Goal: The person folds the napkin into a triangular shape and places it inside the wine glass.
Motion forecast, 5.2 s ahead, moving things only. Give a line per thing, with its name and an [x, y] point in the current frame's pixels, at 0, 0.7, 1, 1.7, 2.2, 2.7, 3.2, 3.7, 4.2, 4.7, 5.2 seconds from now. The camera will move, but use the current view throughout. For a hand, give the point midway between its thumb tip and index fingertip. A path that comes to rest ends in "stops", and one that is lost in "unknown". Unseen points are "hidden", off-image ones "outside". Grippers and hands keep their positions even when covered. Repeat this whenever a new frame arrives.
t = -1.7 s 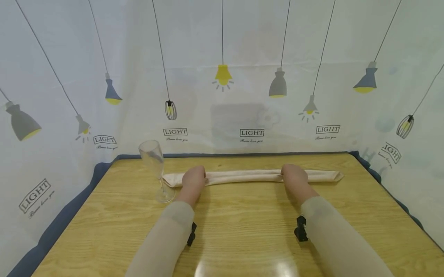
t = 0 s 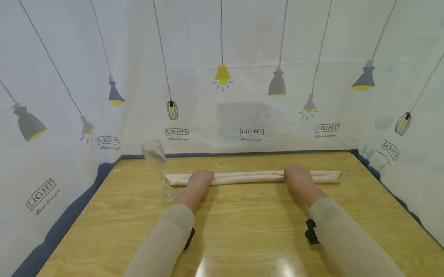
cream cloth napkin: [254, 177] [252, 177] [252, 176] [253, 175] [252, 175] [253, 175] [252, 175] [252, 174] [249, 175] [242, 176] [242, 176]
left hand: [209, 180] [209, 179] [209, 177] [213, 175] [213, 172] [217, 177] [221, 177] [224, 173] stops
right hand: [285, 179] [282, 174] [281, 172] [283, 172] [277, 174] [273, 175] [272, 173] [267, 172] [255, 172] [248, 173] [249, 176]

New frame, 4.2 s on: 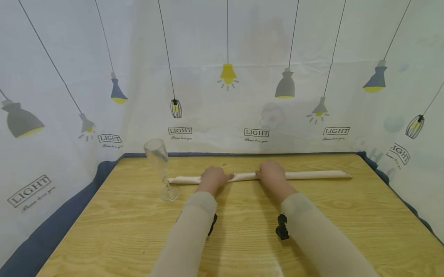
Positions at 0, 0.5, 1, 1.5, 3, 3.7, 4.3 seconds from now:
cream cloth napkin: [253, 176] [246, 177] [246, 177] [245, 177] [247, 166] [246, 147] [248, 132]
left hand: [227, 174] [227, 174] [227, 174] [229, 173] [243, 168] [242, 146] [246, 131]
right hand: [259, 173] [252, 174] [253, 177] [254, 175] [247, 167] [251, 147] [255, 132]

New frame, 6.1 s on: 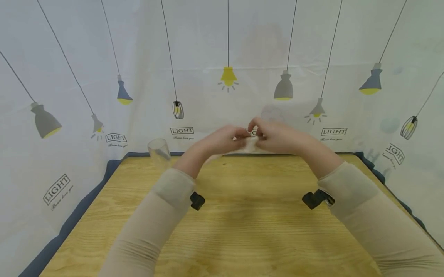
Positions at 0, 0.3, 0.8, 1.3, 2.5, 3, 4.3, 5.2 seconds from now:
cream cloth napkin: [252, 142] [251, 141] [250, 139] [247, 137] [254, 133] [255, 135] [261, 145] [257, 147]
left hand: [248, 140] [249, 138] [249, 139] [250, 129] [249, 125] [249, 128] [208, 160] [163, 146]
right hand: [252, 137] [253, 133] [253, 125] [249, 119] [248, 125] [250, 130] [256, 141] [253, 143]

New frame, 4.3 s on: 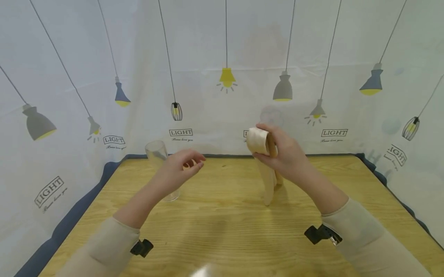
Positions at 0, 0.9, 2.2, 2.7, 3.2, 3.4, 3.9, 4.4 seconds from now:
cream cloth napkin: [260, 146] [256, 149] [280, 145] [287, 143] [293, 144] [293, 144] [290, 138] [289, 133]
clear wine glass: [159, 159] [159, 159] [163, 166] [183, 165] [214, 166] [222, 166] [238, 170] [244, 172]
left hand: [207, 162] [161, 147] [164, 148] [185, 147] [216, 148] [226, 148] [242, 150] [247, 153]
right hand: [255, 142] [252, 145] [275, 142] [283, 141] [288, 142] [288, 142] [286, 136] [285, 130]

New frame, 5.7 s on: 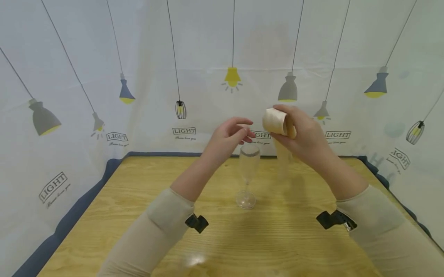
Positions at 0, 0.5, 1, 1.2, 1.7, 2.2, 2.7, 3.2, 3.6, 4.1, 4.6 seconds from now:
cream cloth napkin: [277, 125] [266, 123] [247, 139] [244, 145] [267, 120] [271, 117] [260, 105] [252, 97] [255, 95] [255, 101] [254, 107]
left hand: [250, 126] [256, 118] [257, 115] [257, 114] [256, 117] [257, 118] [249, 111] [244, 104] [246, 106] [246, 109] [246, 114]
right hand: [272, 122] [263, 121] [252, 131] [245, 138] [237, 161] [237, 166] [251, 151] [256, 127] [246, 139] [248, 141] [246, 146]

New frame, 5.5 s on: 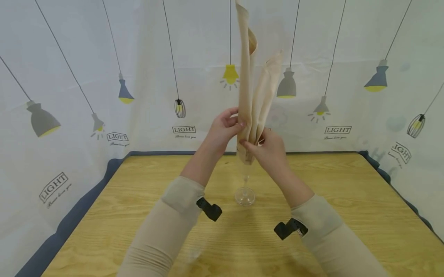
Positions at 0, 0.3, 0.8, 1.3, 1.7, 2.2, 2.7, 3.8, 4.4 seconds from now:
left hand: [245, 117] [245, 119] [244, 125] [239, 139] [248, 148] [249, 146] [255, 141] [259, 144] [259, 144]
right hand: [245, 137] [244, 137] [244, 140] [245, 140] [245, 141] [246, 131] [252, 125] [252, 129] [252, 132]

